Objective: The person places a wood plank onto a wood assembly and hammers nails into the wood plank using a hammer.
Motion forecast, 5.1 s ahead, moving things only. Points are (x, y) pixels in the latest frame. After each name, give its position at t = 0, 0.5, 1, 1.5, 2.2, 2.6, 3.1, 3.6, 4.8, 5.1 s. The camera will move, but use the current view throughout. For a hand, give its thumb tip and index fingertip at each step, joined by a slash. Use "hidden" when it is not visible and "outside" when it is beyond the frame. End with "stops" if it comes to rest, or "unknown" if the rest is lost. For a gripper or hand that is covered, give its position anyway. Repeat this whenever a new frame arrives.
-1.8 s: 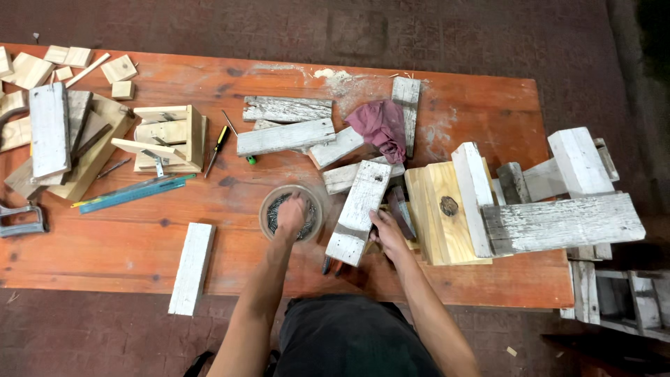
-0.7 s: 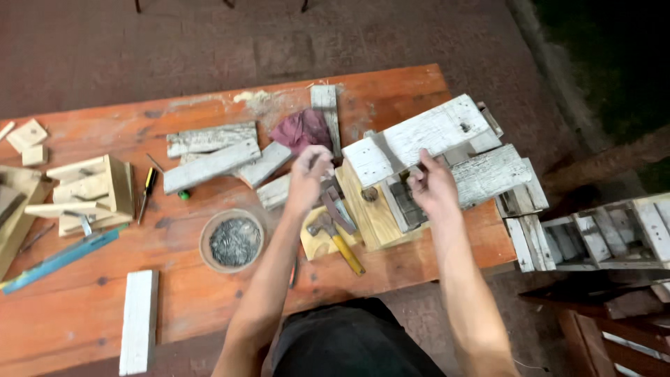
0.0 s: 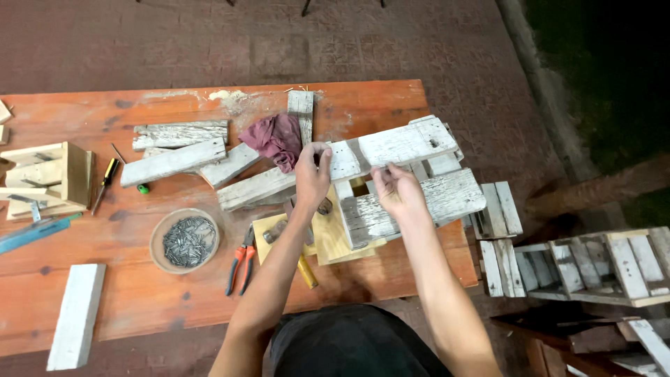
left hand: (324, 147)/(329, 150) (332, 151)/(331, 153) (331, 149)/(330, 152) (330, 148)/(333, 151) (320, 150)/(324, 153) (323, 150)/(327, 153) (316, 149)/(319, 151) (310, 145)/(313, 145) stops
right hand: (389, 164)/(390, 169) (393, 170)/(378, 162) (388, 180)/(367, 136) (389, 180)/(370, 136) (380, 182)/(363, 138) (383, 182)/(366, 138) (415, 154)/(417, 119) (450, 167)/(446, 116) (457, 166)/(443, 115) (458, 168)/(446, 116)

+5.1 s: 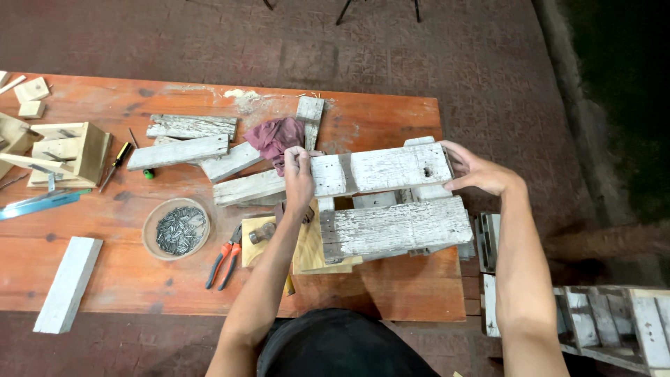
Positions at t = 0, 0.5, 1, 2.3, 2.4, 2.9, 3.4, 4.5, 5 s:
white weathered plank with a grey stripe and nail holes: (380, 170) (382, 169) (385, 170) (399, 168) (399, 168) (399, 168) (399, 168) (385, 169) (384, 172)
left hand: (302, 151)/(306, 151) (305, 150)/(310, 150) (305, 152)/(311, 153) (180, 232)/(183, 230) (179, 233)/(183, 231) (177, 229)/(180, 224) (176, 219)/(180, 213) (327, 161)/(328, 159) (322, 158)/(322, 156)
right hand: (445, 192)/(443, 137) (445, 190)/(439, 138) (438, 195)/(438, 139) (204, 226)/(208, 214) (205, 221)/(207, 214) (203, 220)/(202, 217) (195, 219)/(206, 204) (370, 179)/(365, 169) (368, 169)/(368, 168)

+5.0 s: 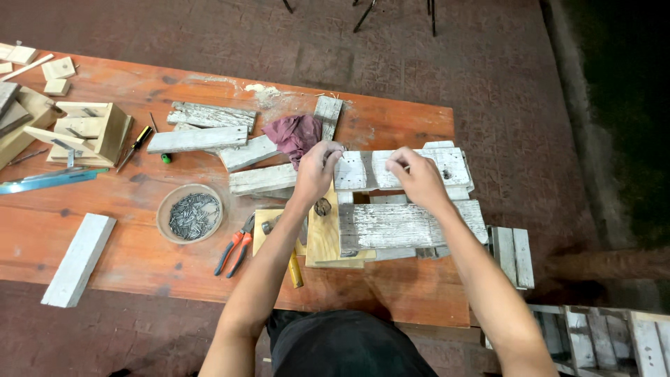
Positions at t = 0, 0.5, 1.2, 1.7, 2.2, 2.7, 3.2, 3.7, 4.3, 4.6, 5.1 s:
left hand: (341, 152)/(341, 149) (328, 157)/(330, 159) (334, 148)/(335, 153) (337, 149)/(338, 152) (346, 146)/(347, 150) (349, 147)/(349, 152) (347, 147)/(348, 150) (338, 142)/(342, 146) (337, 140)/(342, 144) (340, 140)/(345, 145) (346, 144)/(348, 146)
right hand: (387, 166)/(386, 164) (443, 176)/(431, 173) (461, 196)/(467, 149) (464, 194)/(461, 147) (470, 193)/(469, 146) (469, 197)/(469, 149) (467, 192)/(466, 145) (465, 192)/(463, 143) (461, 199)/(458, 147) (461, 193)/(459, 144) (461, 186)/(465, 142)

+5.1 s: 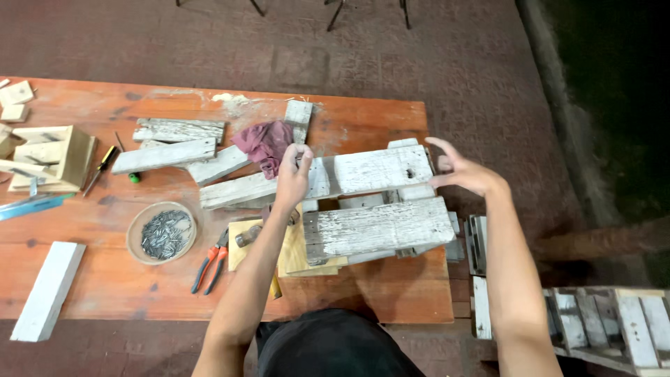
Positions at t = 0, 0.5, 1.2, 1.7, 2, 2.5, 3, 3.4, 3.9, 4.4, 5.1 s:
hammer with a yellow handle: (271, 265) (271, 265) (271, 265) (271, 265) (271, 265) (271, 265) (271, 265) (271, 265) (271, 265) (271, 265) (269, 245)
small steel nail: hidden hidden (328, 150) (325, 154) (322, 168) (316, 175) (310, 181) (308, 176) hidden hidden hidden
left hand: (308, 151)/(310, 153) (311, 164)/(311, 162) (311, 163)/(306, 165) (313, 164)/(308, 163) (312, 164)/(306, 165) (311, 166)/(303, 169) (312, 168)/(307, 167) (313, 167)/(310, 165) (315, 168)/(310, 167) (321, 168)/(317, 166) (313, 169)/(315, 170)
right hand: (427, 185)/(428, 140) (383, 165)/(363, 157) (328, 150)/(327, 143) (331, 156)/(327, 149) (327, 170)/(322, 163) (302, 203)/(299, 198) (312, 184)/(311, 179) (312, 186)/(310, 181) (284, 234)/(288, 233) (232, 296)/(242, 286) (268, 248)/(274, 245)

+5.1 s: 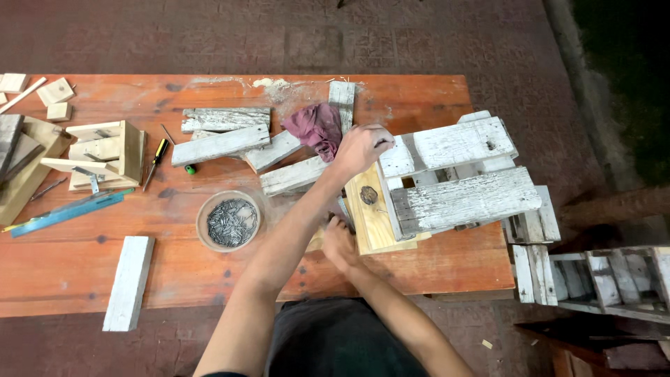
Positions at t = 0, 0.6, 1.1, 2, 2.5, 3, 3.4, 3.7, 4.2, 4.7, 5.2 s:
hammer with a yellow handle: (333, 225) (340, 236) (430, 225) (431, 144) (430, 145) (433, 139) (434, 141) (437, 142) (432, 144) (431, 143) (441, 145)
left hand: (391, 145)/(392, 147) (390, 147)/(391, 147) (391, 145)/(391, 143) (388, 147)/(385, 147) (391, 145)/(388, 149) (394, 143)/(394, 148) (391, 148)/(389, 140) (414, 179)/(388, 132) stops
right hand: (331, 229)/(337, 225) (331, 260)/(337, 244) (418, 220)/(408, 212) (419, 140)/(422, 131) (421, 142)/(421, 131) (417, 142)/(421, 130) (422, 140)/(426, 129) (425, 142)/(430, 133) (418, 144)/(422, 133) (417, 143)/(422, 132) (426, 144)/(432, 134)

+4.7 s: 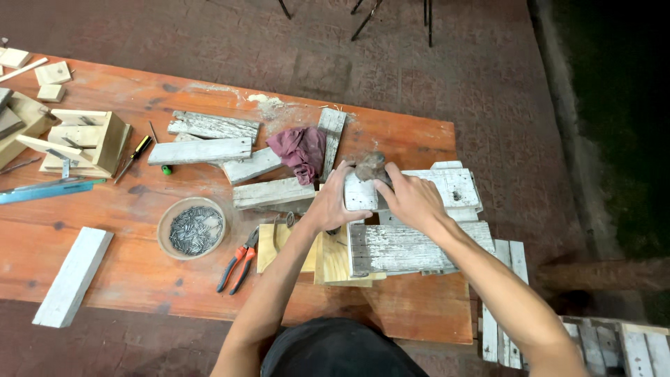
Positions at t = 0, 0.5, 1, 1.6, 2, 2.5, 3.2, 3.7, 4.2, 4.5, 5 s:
hammer with a yellow handle: (394, 185) (401, 190) (414, 193) (398, 189) (390, 193) (391, 192) (393, 193) (390, 196) (393, 192) (386, 195) (390, 190)
right hand: (377, 184)/(387, 174) (384, 187)/(395, 178) (400, 188)/(408, 183) (383, 190)/(392, 182) (374, 193)/(382, 183) (375, 190)/(387, 181) (378, 192)/(386, 181) (376, 195)/(384, 183) (372, 195)/(382, 183) (371, 195)/(380, 181) (371, 191)/(382, 177)

